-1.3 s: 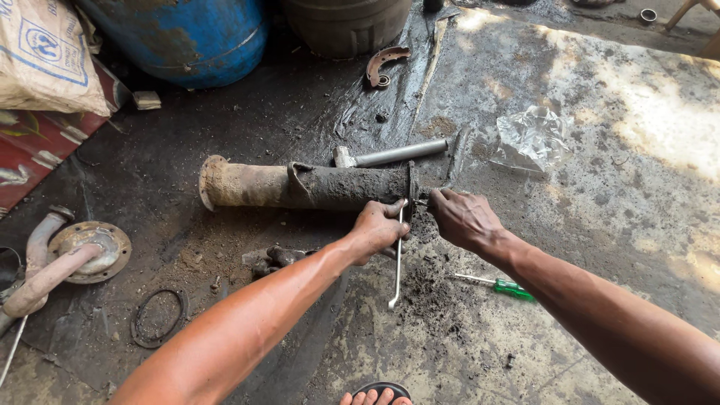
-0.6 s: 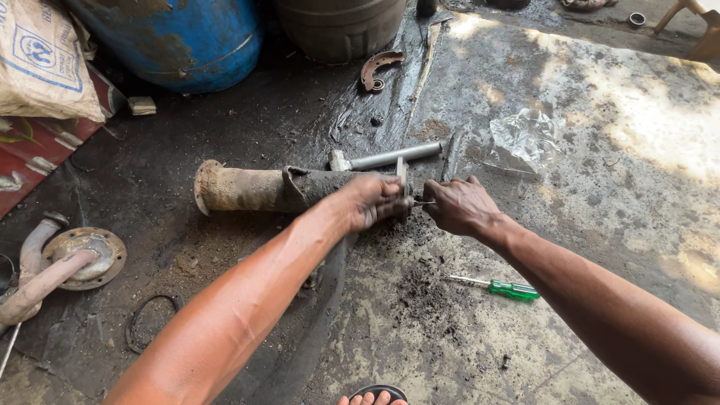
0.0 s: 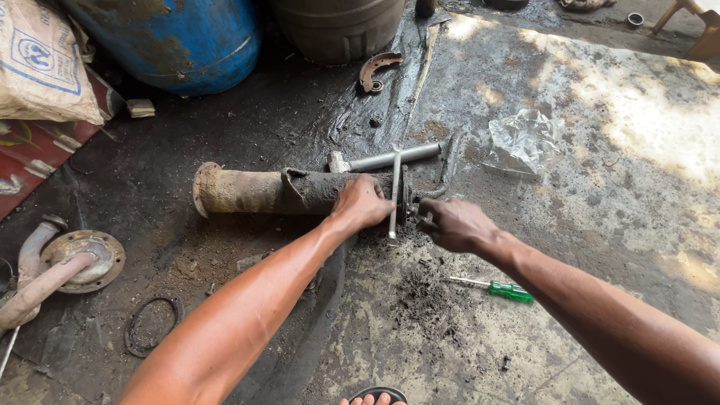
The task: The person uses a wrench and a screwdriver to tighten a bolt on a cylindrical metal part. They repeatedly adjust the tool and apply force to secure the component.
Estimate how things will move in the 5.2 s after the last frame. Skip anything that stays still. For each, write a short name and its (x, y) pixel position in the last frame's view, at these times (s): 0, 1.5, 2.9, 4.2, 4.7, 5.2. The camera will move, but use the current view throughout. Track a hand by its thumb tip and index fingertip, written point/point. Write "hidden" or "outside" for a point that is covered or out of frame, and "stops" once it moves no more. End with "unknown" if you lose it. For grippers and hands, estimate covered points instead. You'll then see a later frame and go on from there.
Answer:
long silver ring wrench: (395, 194) (397, 243) (384, 267) stops
right hand: (418, 226)/(418, 217) (420, 222)/(424, 221) (419, 223)/(420, 225) (415, 222)/(416, 228) (405, 212)/(411, 216) (409, 219)/(413, 227)

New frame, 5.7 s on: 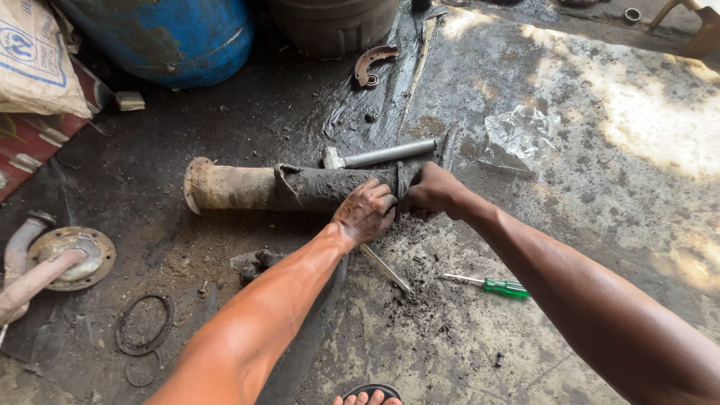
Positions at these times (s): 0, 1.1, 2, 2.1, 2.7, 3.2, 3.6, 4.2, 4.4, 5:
small open-end wrench: hidden hidden hidden (429, 247) (426, 235) (423, 226) hidden hidden hidden hidden
right hand: (406, 204)/(410, 208) (414, 216)/(415, 220) (410, 218)/(413, 221) (410, 216)/(414, 218) (413, 217)/(417, 217) (408, 202)/(412, 206) (411, 217)/(417, 216) stops

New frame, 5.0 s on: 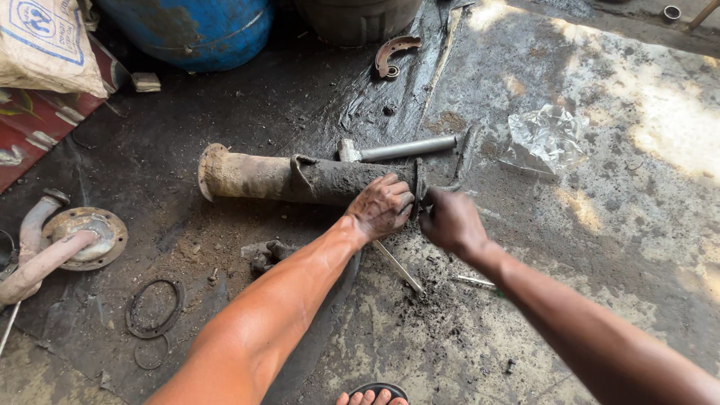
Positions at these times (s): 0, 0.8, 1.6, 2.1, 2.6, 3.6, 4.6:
right hand: (430, 213)/(429, 210) (427, 206)/(425, 203) (423, 206)/(423, 201) (421, 204)/(424, 201) (427, 217)/(426, 202) (417, 200)/(426, 203) (418, 201)/(421, 201)

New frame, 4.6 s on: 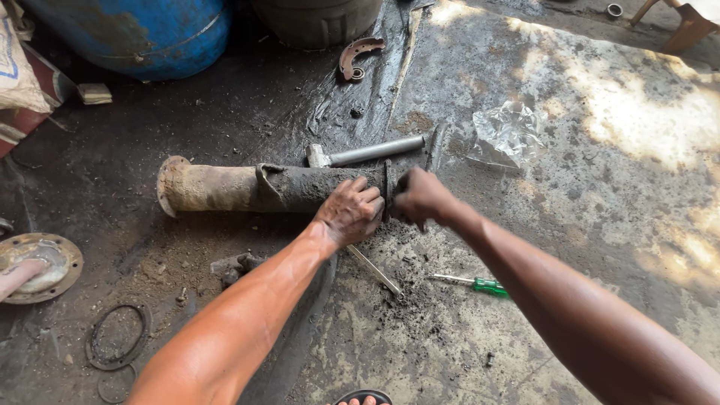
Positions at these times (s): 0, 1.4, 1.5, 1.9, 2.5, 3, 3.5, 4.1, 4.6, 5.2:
small open-end wrench: (422, 226) (422, 243) (423, 244) (423, 244) (422, 243) hidden hidden hidden hidden hidden
right hand: (395, 207)/(398, 207) (394, 218)/(401, 214) (394, 218)/(400, 215) (394, 219)/(400, 214) (392, 219)/(402, 217) (401, 217)/(409, 218) stops

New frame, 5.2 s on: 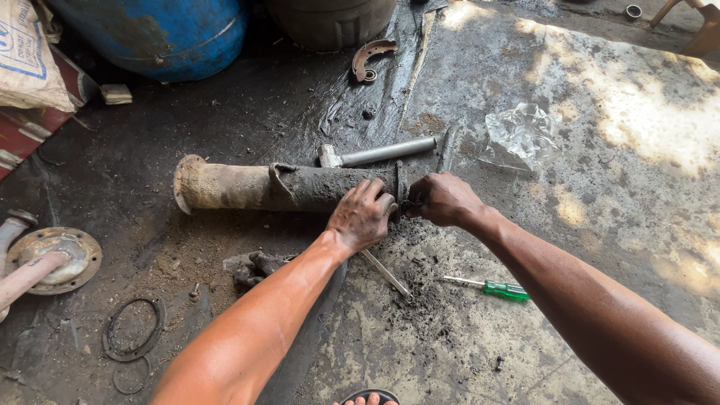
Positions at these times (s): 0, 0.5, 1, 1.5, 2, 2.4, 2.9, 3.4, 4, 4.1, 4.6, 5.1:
rusty flanged metal cylinder with bent pipe: (289, 188) (289, 188) (289, 188) (289, 188) (289, 188) (289, 188) (289, 188) (289, 188) (289, 188) (289, 188) (289, 188) (299, 174)
small open-end wrench: hidden hidden hidden hidden (447, 213) (439, 207) (442, 206) (447, 207) (446, 211) (450, 209) (464, 202) hidden
small dark bolt: hidden hidden (411, 196) (409, 200) (431, 230) (414, 227) (419, 221) (426, 219) (425, 217) (426, 216) (338, 233) (338, 233)
left hand: (382, 209)/(386, 198) (380, 208)/(388, 199) (385, 204)/(386, 202) (394, 197)/(396, 201) (387, 204)/(387, 209) (405, 229)/(410, 226) (412, 220)/(414, 218) (421, 223)/(423, 215) (422, 222)/(423, 214) (422, 224)/(422, 216) (314, 176)/(290, 188) (294, 162)/(280, 183)
right hand: (408, 211)/(411, 210) (409, 213)/(412, 211) (420, 203)/(422, 196) (414, 197)/(403, 206) (429, 220)/(434, 233) (423, 218)/(423, 223) (426, 217)/(427, 218) (433, 215)/(436, 226) (433, 216)/(437, 229) (432, 207)/(435, 228) (448, 209)/(462, 220) (447, 175)/(443, 193)

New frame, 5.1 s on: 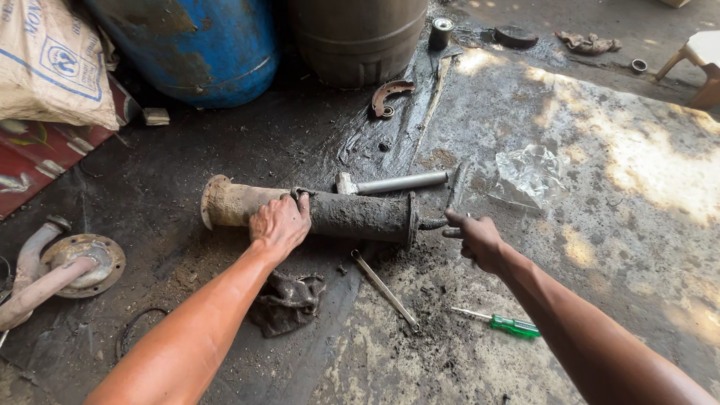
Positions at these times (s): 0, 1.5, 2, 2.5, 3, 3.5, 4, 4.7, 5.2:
rusty flanged metal cylinder with bent pipe: (313, 213) (321, 218) (317, 239) (318, 210) (311, 204) (306, 210) (306, 210) (310, 205) (304, 208)
green-handled screwdriver: (497, 322) (497, 322) (497, 322) (497, 322) (497, 322) (497, 322) (482, 203) (465, 191) (461, 194)
left hand: (305, 196)/(290, 215) (291, 202)/(291, 203) (310, 179)/(290, 189) (306, 184)/(286, 191) (266, 296)/(271, 296) (334, 276)/(311, 258) (396, 242)/(391, 169) (399, 240)/(390, 181) (392, 239)/(388, 178)
right hand: (452, 215)/(448, 232) (458, 195)/(463, 182) (471, 215)/(471, 205) (452, 178)/(461, 177) (450, 219)/(461, 235) (513, 317)/(508, 293) (496, 211)/(494, 205) (526, 164)/(512, 178) (512, 171)/(498, 186)

